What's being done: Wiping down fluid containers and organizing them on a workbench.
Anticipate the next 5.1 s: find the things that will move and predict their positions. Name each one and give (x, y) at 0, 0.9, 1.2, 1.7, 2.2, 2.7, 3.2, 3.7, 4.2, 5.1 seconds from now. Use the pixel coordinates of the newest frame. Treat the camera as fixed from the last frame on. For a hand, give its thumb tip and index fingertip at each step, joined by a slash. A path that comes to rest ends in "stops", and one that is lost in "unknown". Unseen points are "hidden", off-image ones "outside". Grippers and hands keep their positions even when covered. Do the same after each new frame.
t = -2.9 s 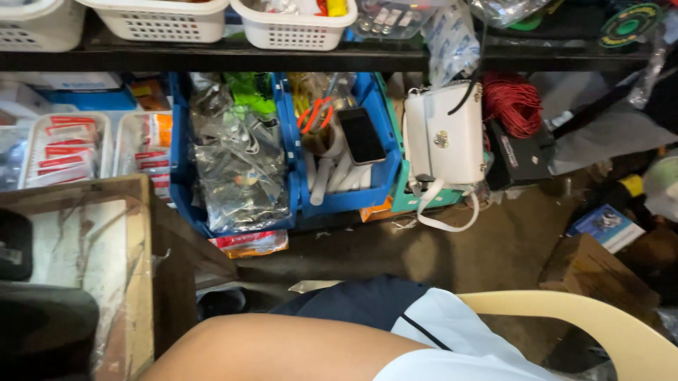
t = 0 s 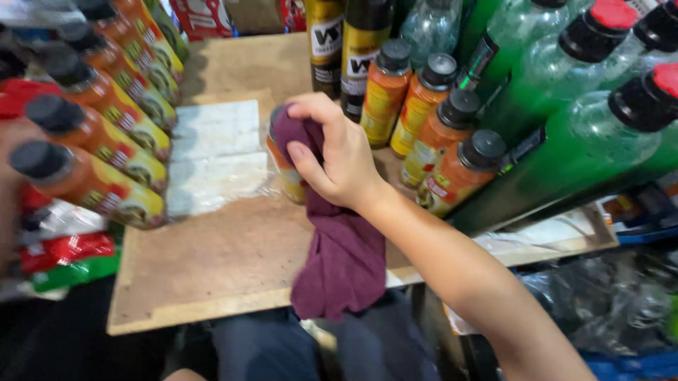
orange brake fluid bottle with black cap: (284, 157) (268, 158) (257, 164) (268, 159) (264, 165) (269, 168) (271, 166) (278, 165) (278, 163) (252, 186)
purple cloth: (339, 243) (285, 243) (276, 256) (276, 252) (256, 261) (263, 264) (276, 260) (272, 256) (276, 254) (252, 263)
left hand: outside/(1, 179) (246, 93)/(276, 89) (251, 98)/(281, 120) (268, 99)/(301, 104) (272, 101)/(304, 110) (275, 108)/(310, 112) (271, 108)/(306, 111) (285, 111)/(316, 108) (284, 116)/(310, 108) (209, 139)/(254, 110)
right hand: (291, 146)/(291, 109) (274, 143)/(280, 117) (260, 147)/(255, 120) (248, 139)/(263, 109) (237, 157)/(244, 128) (251, 156)/(271, 139) (253, 142)/(263, 121) (255, 139)/(270, 125) (261, 143)/(282, 126) (275, 207)/(313, 176)

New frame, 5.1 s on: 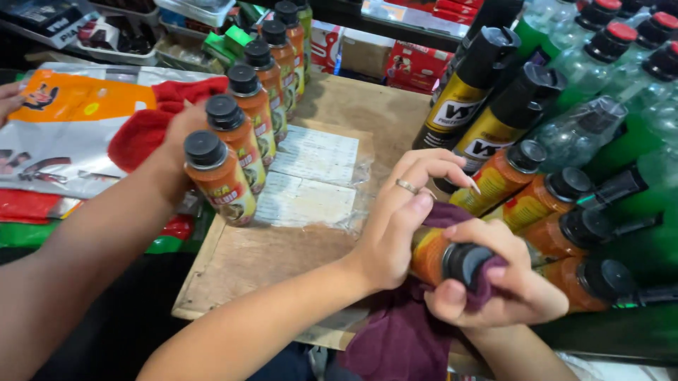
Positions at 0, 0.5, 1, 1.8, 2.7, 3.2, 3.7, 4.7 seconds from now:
orange brake fluid bottle with black cap: (436, 254) (473, 242) (466, 224) (425, 205) (417, 205) (520, 211) (414, 204) (418, 207)
purple cloth: (408, 328) (418, 317) (417, 315) (420, 308) (420, 314) (437, 309) (418, 318) (452, 284)
left hand: (426, 202)/(464, 186) (423, 181)/(440, 137) (416, 173)/(431, 149) (372, 139)/(393, 136) (382, 147)/(392, 145) (383, 153)/(399, 151) (395, 157)/(417, 163) (409, 177)/(431, 177)
right hand: (446, 281)/(509, 271) (500, 263)/(572, 270) (506, 240)/(546, 241) (444, 181)/(469, 175) (432, 191)/(449, 186) (579, 247)/(607, 246) (422, 200)/(447, 175) (424, 206)/(453, 179)

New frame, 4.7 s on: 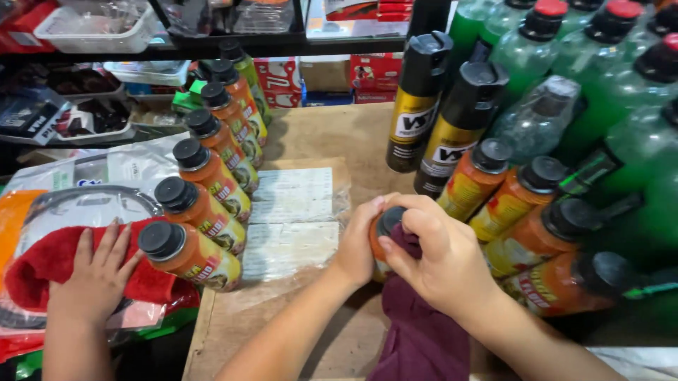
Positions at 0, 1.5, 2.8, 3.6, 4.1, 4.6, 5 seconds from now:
orange brake fluid bottle with black cap: (382, 241) (389, 269) (392, 261) (400, 256) (426, 302) (435, 343) (413, 349)
purple cloth: (422, 328) outside outside outside outside outside outside
left hand: (372, 207)/(396, 199) (382, 208)/(402, 199) (387, 204)/(406, 194) (392, 208)/(411, 195) (398, 294)/(393, 229) (405, 342)/(422, 291) (396, 315)/(413, 278)
right hand: (382, 246)/(400, 218) (395, 269)/(407, 248) (397, 266)/(420, 247) (404, 257)/(412, 243) (446, 307)/(455, 273) (460, 357)/outside (433, 377)/(480, 361)

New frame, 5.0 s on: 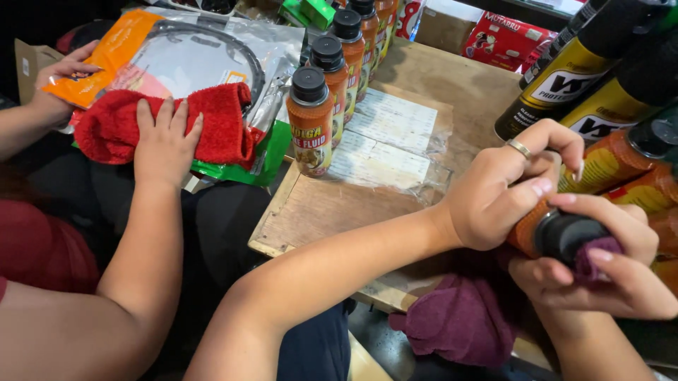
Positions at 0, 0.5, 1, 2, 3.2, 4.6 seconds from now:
orange brake fluid bottle with black cap: (538, 228) (545, 225) (549, 224) (528, 188) (513, 168) (505, 164)
purple cloth: (461, 315) (472, 320) (487, 321) (498, 305) (501, 297) (486, 247)
left hand: (539, 191)/(573, 162) (545, 186)/(578, 164) (553, 185)/(587, 173) (537, 146)/(564, 161) (512, 129)/(537, 144) (506, 132)/(526, 146)
right hand: (549, 255)/(610, 252) (556, 259)/(622, 253) (555, 256)/(623, 253) (547, 195)/(578, 183) (551, 164)/(566, 150) (519, 161)/(559, 145)

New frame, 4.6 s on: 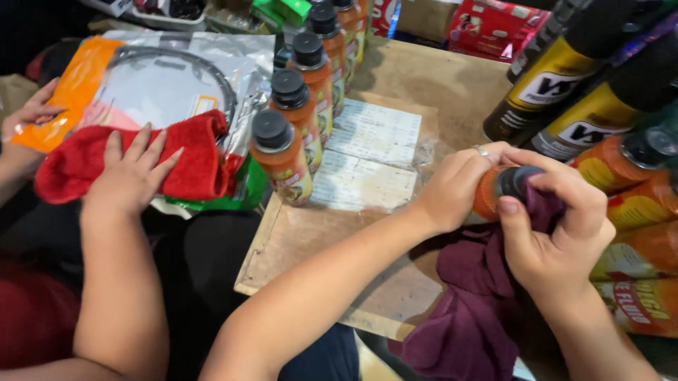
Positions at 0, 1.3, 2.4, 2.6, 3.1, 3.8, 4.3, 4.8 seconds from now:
orange brake fluid bottle with black cap: (490, 194) (500, 194) (485, 192) (488, 199) (489, 196) (503, 213) (515, 208) (515, 212)
purple cloth: (475, 291) (499, 316) (480, 307) (481, 308) (481, 305) (502, 324) (546, 317) (557, 326)
left hand: (490, 158)/(514, 169) (495, 168)/(513, 168) (496, 158)/(510, 141) (498, 158)/(516, 150) (493, 150)/(513, 148) (506, 180)/(530, 170) (513, 179)/(531, 164) (505, 169)/(528, 163)
right hand: (504, 194)/(543, 179) (502, 213)/(556, 177) (500, 210)/(517, 155) (508, 215)/(524, 164) (512, 197)/(514, 161) (547, 215)/(593, 199) (565, 236)/(570, 152) (574, 207)/(597, 165)

